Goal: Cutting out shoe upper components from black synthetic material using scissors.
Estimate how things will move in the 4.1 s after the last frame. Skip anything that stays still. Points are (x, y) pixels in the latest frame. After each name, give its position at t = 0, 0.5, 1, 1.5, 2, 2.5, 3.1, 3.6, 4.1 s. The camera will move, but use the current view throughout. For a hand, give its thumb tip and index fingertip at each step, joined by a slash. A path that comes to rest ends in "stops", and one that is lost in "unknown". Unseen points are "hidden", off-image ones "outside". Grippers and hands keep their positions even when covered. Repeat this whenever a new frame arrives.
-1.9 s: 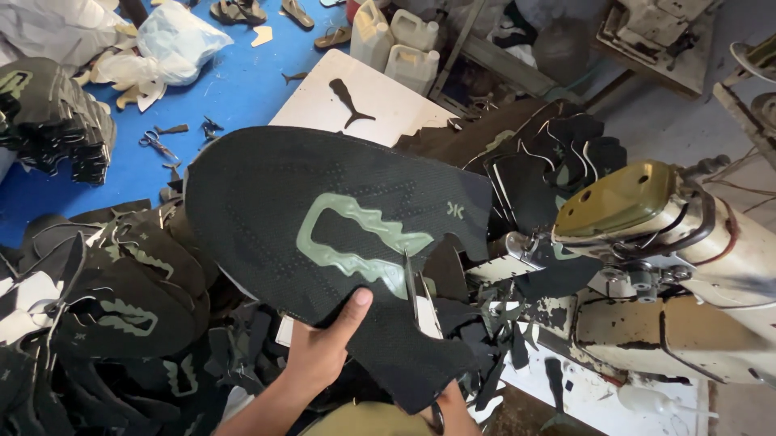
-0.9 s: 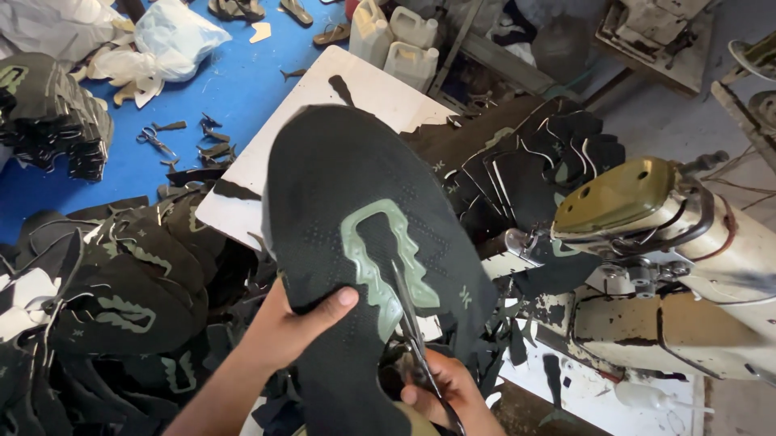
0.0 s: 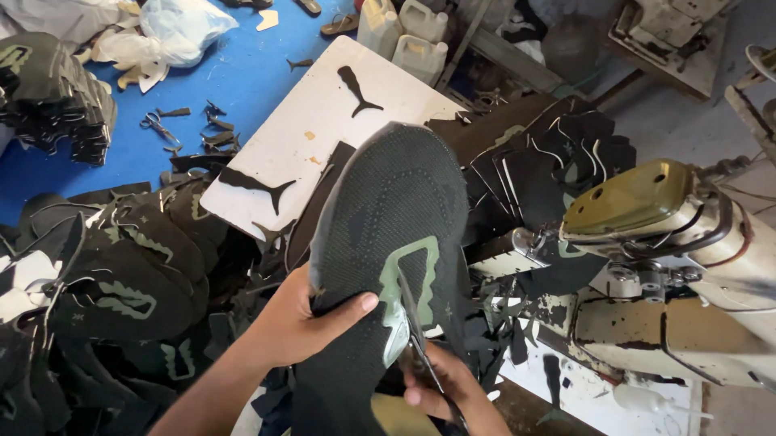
metal scissors with black handles: (420, 343) (423, 344) (428, 333) (422, 344) (424, 349) (427, 318) (426, 334) (424, 337) (429, 302)
black shoe upper with green trim: (390, 266) (391, 271) (391, 261) (386, 267) (399, 291) (394, 273) (399, 291) (390, 291) (404, 281)
left hand: (369, 303)/(374, 272) (379, 312)/(385, 289) (379, 308)/(379, 281) (365, 292)/(365, 258) (385, 312)/(392, 284) (385, 302)/(385, 270) (387, 301)/(388, 259) (378, 302)/(376, 278) (392, 300)/(391, 263)
right hand: (405, 392)/(397, 365) (414, 404)/(406, 374) (409, 384)/(402, 372) (407, 388)/(410, 386) (411, 401)/(399, 361) (413, 380)/(396, 352) (413, 377)/(401, 335) (422, 398)/(401, 339) (430, 355)/(410, 315)

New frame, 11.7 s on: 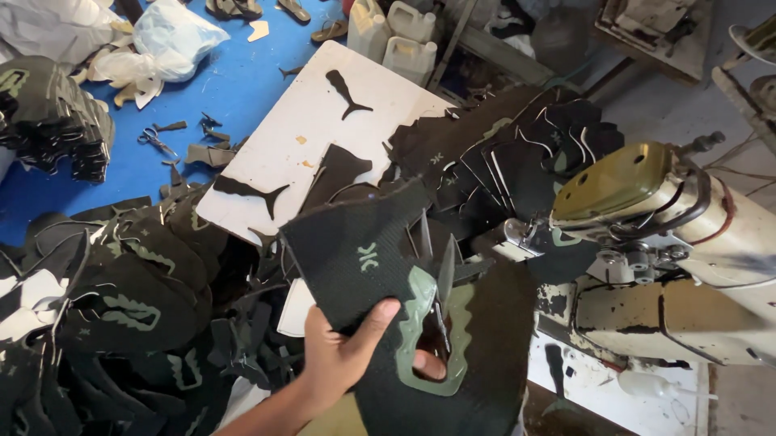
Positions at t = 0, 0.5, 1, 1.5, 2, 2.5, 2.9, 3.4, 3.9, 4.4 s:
metal scissors with black handles: hidden (426, 292) (417, 319) (406, 356) (428, 331) (487, 305) (539, 307) (548, 293) (582, 307) (590, 308)
black shoe upper with green trim: (406, 309) (405, 341) (393, 335) (246, 304) (137, 333) stops
black shoe upper with green trim: hidden hidden hidden (352, 245) (352, 245) (410, 217) (423, 296) (420, 298) (434, 307) (448, 299)
left hand: (390, 307)/(387, 296) (366, 301)/(360, 299) (362, 298)/(360, 287) (211, 303)/(195, 291) (245, 276)/(204, 256) (363, 285)/(362, 263) (381, 312)/(347, 232) (349, 366)/(367, 309) (349, 305)/(388, 309) (329, 237)/(352, 237)

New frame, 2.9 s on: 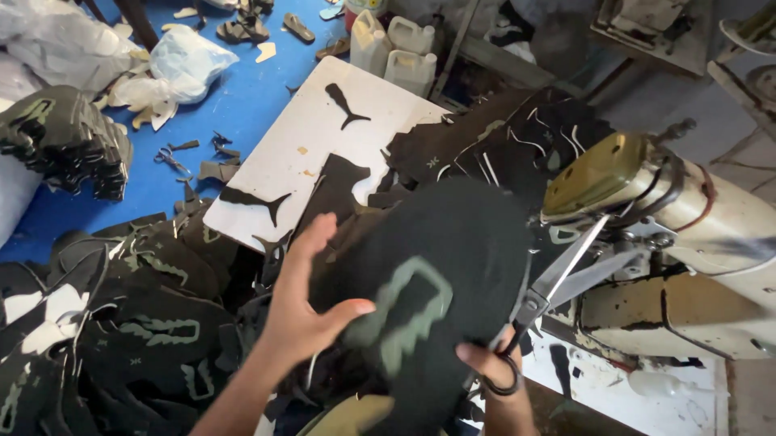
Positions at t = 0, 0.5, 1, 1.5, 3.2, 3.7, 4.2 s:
metal scissors with black handles: (532, 305) (539, 290) (570, 301) (580, 303) hidden hidden (405, 309)
black shoe upper with green trim: (418, 297) (413, 297) (425, 303) (441, 298) (297, 247) (321, 257) (322, 238)
left hand: (373, 307)/(339, 233) (348, 362)/(367, 311) (345, 303)/(384, 309) (329, 243)/(353, 243) (338, 310)/(335, 291) (365, 319)/(362, 308) (344, 293)/(343, 281)
right hand: (466, 351)/(465, 300) (473, 317)/(479, 296) (493, 325)/(500, 292) (501, 335)/(501, 298) unknown

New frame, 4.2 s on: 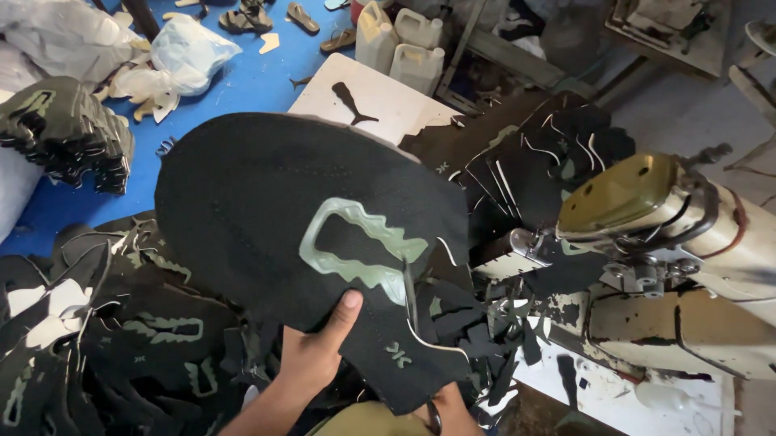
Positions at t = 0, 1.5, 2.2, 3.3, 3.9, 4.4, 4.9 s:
metal scissors with black handles: (411, 303) (422, 347) (415, 358) (421, 363) (419, 364) (422, 365) (426, 342)
black shoe upper with green trim: (333, 242) (358, 262) (368, 271) (379, 290) (372, 294) (381, 306) (387, 299)
left hand: (356, 300)/(355, 285) (350, 318)/(351, 302) (346, 301)/(346, 258) (362, 327)/(361, 287) (354, 309)/(357, 270) (370, 323)/(372, 272) (378, 321)/(378, 277)
right hand: (390, 422)/(383, 405) (411, 388)/(401, 377) (406, 408)/(413, 406) (408, 410)/(416, 404) (406, 408)/(417, 410) (409, 409)/(404, 382) (415, 400)/(400, 343)

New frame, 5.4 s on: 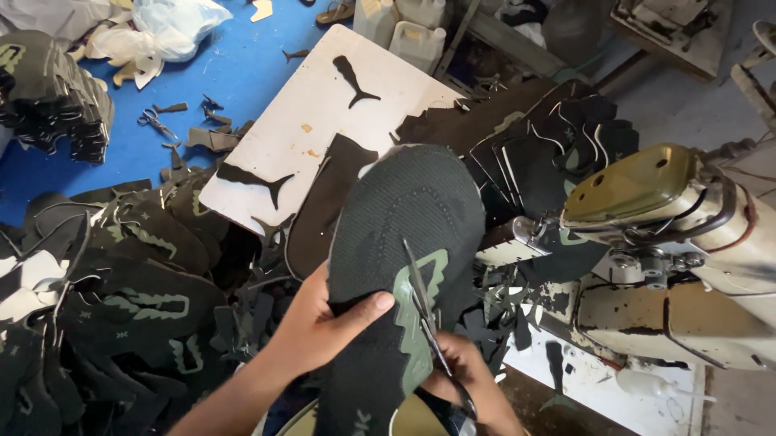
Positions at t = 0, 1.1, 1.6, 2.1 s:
metal scissors with black handles: (430, 329) (445, 301) (449, 298) (426, 259)
black shoe upper with green trim: (394, 279) (423, 268) (443, 266) (422, 260)
left hand: (383, 300)/(384, 266) (390, 268)/(386, 216) (394, 272)/(397, 207) (392, 286)/(383, 261)
right hand: (425, 375)/(411, 356) (449, 350)/(425, 305) (465, 348)/(438, 291) (452, 320)/(430, 289)

